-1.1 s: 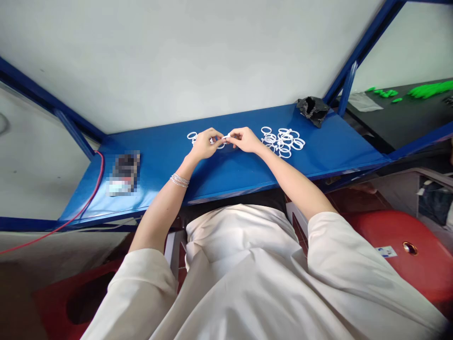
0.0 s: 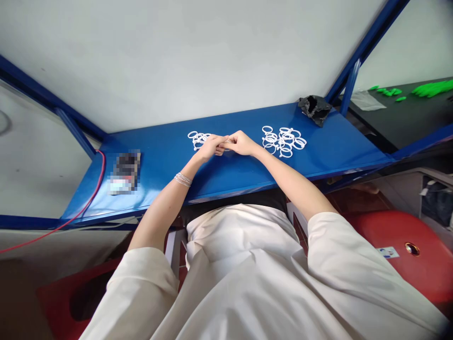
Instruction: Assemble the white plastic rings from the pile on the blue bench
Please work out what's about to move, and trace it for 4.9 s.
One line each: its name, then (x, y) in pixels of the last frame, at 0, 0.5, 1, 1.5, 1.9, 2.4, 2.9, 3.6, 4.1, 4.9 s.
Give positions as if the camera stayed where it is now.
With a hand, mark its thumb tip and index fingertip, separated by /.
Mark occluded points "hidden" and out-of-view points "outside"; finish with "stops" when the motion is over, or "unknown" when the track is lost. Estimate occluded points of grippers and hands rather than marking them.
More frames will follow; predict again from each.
left hand: (233, 137)/(214, 144) (232, 140)/(222, 148) (233, 137)/(223, 137) (226, 131)/(217, 132) (226, 133)/(219, 136) (228, 136)/(220, 138) (229, 137)/(220, 140) stops
right hand: (212, 145)/(235, 146) (214, 146)/(236, 145) (221, 143)/(233, 144) (219, 140)/(222, 132) (219, 142)/(224, 141) (224, 137)/(231, 143) stops

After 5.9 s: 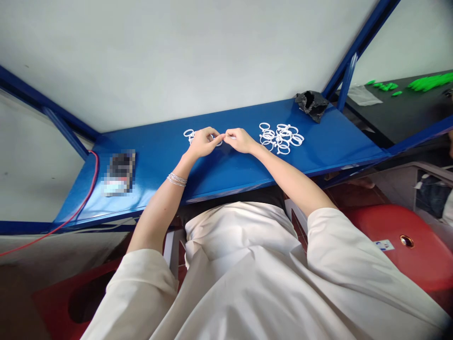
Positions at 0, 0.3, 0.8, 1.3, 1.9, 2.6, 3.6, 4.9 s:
white plastic ring: (264, 126) (264, 126) (264, 126) (264, 126) (264, 126) (236, 126) (223, 136) (222, 143)
left hand: (228, 135)/(218, 141) (227, 136)/(218, 141) (227, 134)/(219, 142) (225, 132)/(219, 141) (216, 133)/(213, 135) (211, 135)/(212, 134) (219, 135)/(217, 134) (226, 141)/(216, 147)
right hand: (223, 137)/(231, 142) (223, 138)/(230, 142) (224, 137)/(232, 141) (226, 134)/(235, 138) (221, 136)/(225, 125) (235, 129)/(232, 122) (223, 140)/(221, 133) (219, 144)/(227, 143)

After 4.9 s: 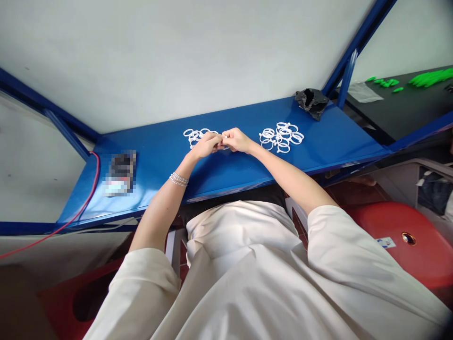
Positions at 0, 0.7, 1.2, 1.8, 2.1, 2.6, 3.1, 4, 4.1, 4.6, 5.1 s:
white plastic ring: (222, 143) (222, 143) (222, 142) (223, 142) (222, 138) (217, 132) (221, 133) (221, 134) (221, 134) (222, 135) (218, 136)
left hand: (225, 141)/(216, 147) (226, 140)/(214, 144) (226, 139)/(214, 144) (230, 137)/(216, 146) (224, 134)/(215, 144) (218, 123)/(215, 133) (223, 130)/(221, 134) (222, 133)/(219, 137) (222, 133)/(219, 137) (222, 134)/(219, 137) (227, 140)/(221, 137)
right hand: (219, 143)/(227, 142) (215, 143)/(228, 142) (215, 144)/(227, 143) (217, 143)/(228, 143) (214, 142)/(223, 140) (213, 132)/(221, 135) (216, 133)/(225, 133) (219, 133)/(231, 140) (221, 133)/(233, 139) (223, 133)/(235, 138) (212, 128)/(227, 141)

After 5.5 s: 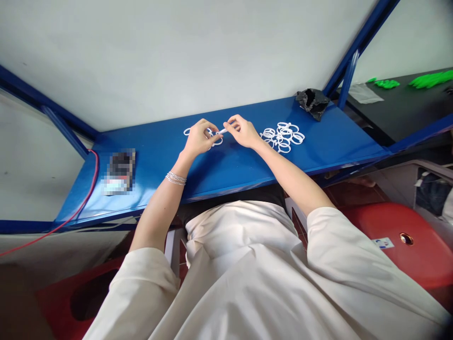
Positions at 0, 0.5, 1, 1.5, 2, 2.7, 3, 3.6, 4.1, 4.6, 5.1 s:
white plastic ring: (222, 131) (206, 133) hidden hidden hidden hidden hidden hidden hidden hidden hidden
white plastic ring: hidden hidden hidden hidden hidden (255, 116) (235, 128) (226, 137) (225, 140) (223, 139) (219, 134)
left hand: (221, 136)/(216, 133) (211, 136)/(207, 132) (212, 134)/(208, 132) (212, 134)/(208, 132) (212, 134)/(209, 132) (217, 136)/(214, 133) (223, 139)/(221, 133) (230, 134)/(223, 142) (230, 129)/(214, 143) (228, 126)/(212, 142) (223, 124)/(219, 137)
right hand: (219, 124)/(227, 125) (254, 131)/(254, 127) (253, 125)/(254, 123) (255, 129)/(253, 122) (252, 126)/(252, 121) (248, 112)/(245, 109) (233, 122)/(231, 118) (220, 139)/(226, 136) (220, 133)/(231, 139) (217, 128)/(233, 138) (217, 126)/(224, 134)

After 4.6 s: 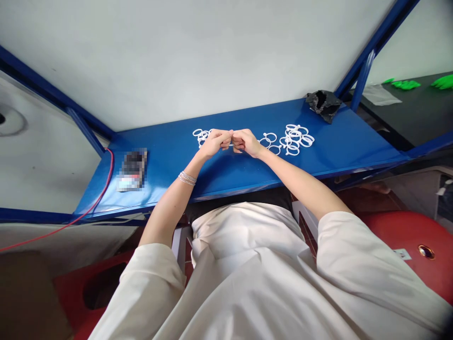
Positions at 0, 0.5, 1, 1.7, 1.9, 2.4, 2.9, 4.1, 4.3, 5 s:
white plastic ring: (264, 143) (264, 143) (264, 143) (264, 143) (264, 143) (264, 143) (264, 143) (236, 142) stops
left hand: (237, 128)/(221, 143) (231, 126)/(227, 138) (230, 126)/(224, 132) (230, 128)/(224, 133) (233, 134)/(227, 138) (237, 140)/(231, 143) (231, 134)/(226, 138) (234, 144)/(232, 141) (232, 141)/(229, 140) (228, 149)/(230, 146)
right hand: (226, 129)/(241, 139) (225, 128)/(232, 135) (225, 127)/(232, 136) (221, 138)/(227, 141) (229, 133)/(236, 142) (229, 140)/(240, 146) (231, 130)/(231, 138) (237, 139)/(233, 135) (233, 139)/(236, 139) (226, 144)/(239, 144)

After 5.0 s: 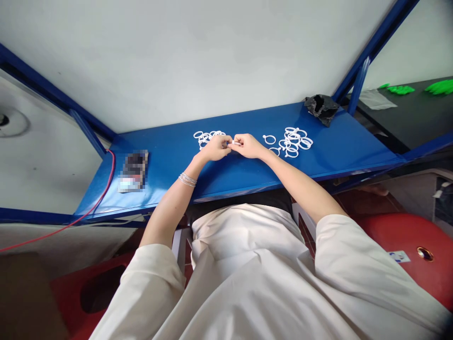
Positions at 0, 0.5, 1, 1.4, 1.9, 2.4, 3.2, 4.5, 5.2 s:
white plastic ring: (234, 144) (233, 146) (233, 148) (233, 145) (235, 140) (236, 139) (233, 141) (233, 143) (212, 133)
left hand: (228, 151)/(230, 149) (231, 157)/(225, 154) (232, 158)/(223, 155) (234, 155)/(227, 153) (233, 144)/(233, 138) (234, 139)/(231, 139) (234, 140)/(230, 144) (235, 143)/(231, 146) (215, 131)/(213, 131)
right hand: (226, 146)/(239, 146) (221, 148)/(240, 149) (219, 153)/(240, 149) (226, 148)/(239, 148) (231, 142)/(238, 136) (231, 144)/(231, 138) (234, 139)/(243, 146) (231, 142)/(238, 150) (254, 136)/(259, 129)

